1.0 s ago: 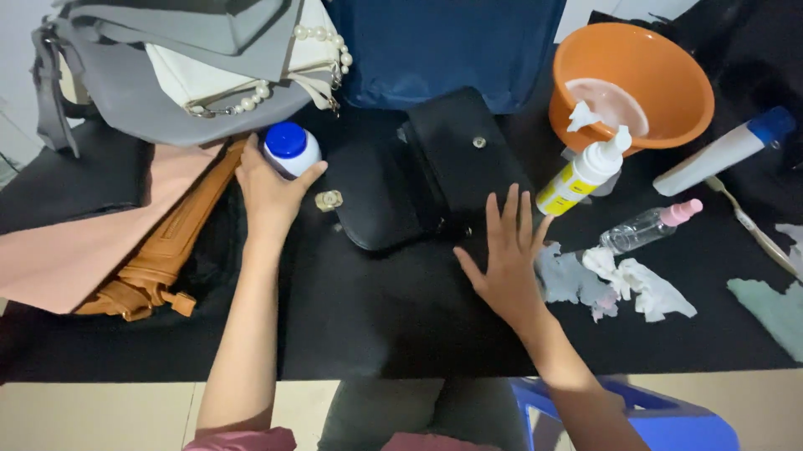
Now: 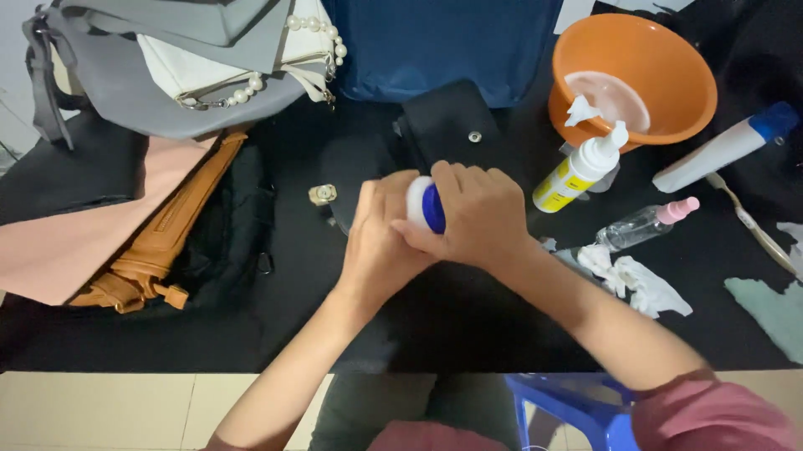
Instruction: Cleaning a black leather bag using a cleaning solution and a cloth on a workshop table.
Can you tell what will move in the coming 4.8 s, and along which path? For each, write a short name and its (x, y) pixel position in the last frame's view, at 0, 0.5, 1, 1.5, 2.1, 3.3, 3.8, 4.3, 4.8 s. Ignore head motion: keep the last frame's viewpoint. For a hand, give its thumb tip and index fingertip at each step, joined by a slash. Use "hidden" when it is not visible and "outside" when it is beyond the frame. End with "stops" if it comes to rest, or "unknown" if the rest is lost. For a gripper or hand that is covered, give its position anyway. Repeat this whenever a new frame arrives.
white plastic jar: (418, 204) (430, 285) (413, 282) (385, 304) (377, 301) (280, 266) (296, 249) stops
blue jar lid: (433, 208) (452, 269) (452, 271) (464, 294) hidden (456, 312) stops
small black leather bag with gold clasp: (420, 144) (420, 144) (420, 144) (420, 144) (420, 144) (420, 144) (420, 144) (420, 168) (454, 145)
left hand: (445, 232)/(416, 174) (468, 326)/(444, 242) (445, 321)/(420, 246) (422, 319)/(367, 268) (402, 310)/(359, 269) (326, 284)/(264, 243) (347, 279)/(258, 223) (470, 229)/(450, 231) (438, 133)/(434, 129)
right hand: (400, 227)/(436, 177) (481, 254)/(460, 161) (440, 310)/(433, 250) (447, 321)/(456, 272) (424, 424)/(403, 319) (621, 265)/(567, 233) (616, 285)/(577, 257) (582, 267)/(550, 245) (585, 202)/(585, 170)

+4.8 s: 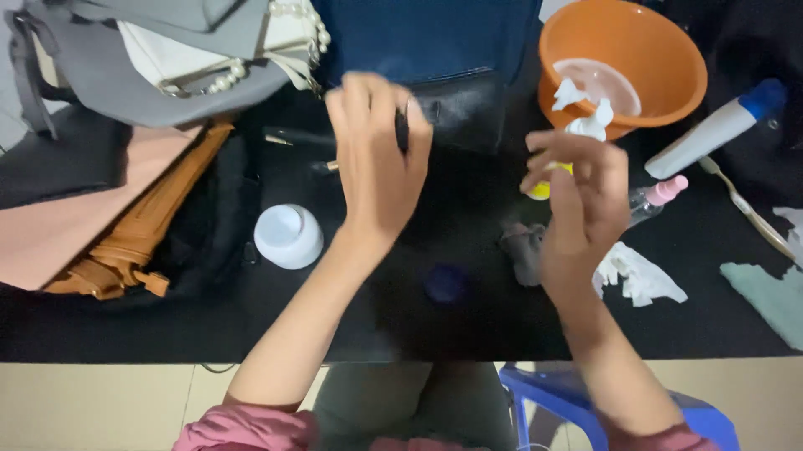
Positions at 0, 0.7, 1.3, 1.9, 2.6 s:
small black leather bag with gold clasp: (433, 123) (453, 147) (459, 114) (459, 107) (458, 106)
left hand: (412, 105)/(408, 102) (459, 102)/(468, 103) (471, 89)/(485, 57) (467, 100)/(484, 66) (463, 102)/(477, 63)
right hand: (562, 170)/(561, 138) (571, 24)/(533, 3) (537, 104)/(493, 63) (511, 157)/(477, 85) (497, 174)/(471, 101)

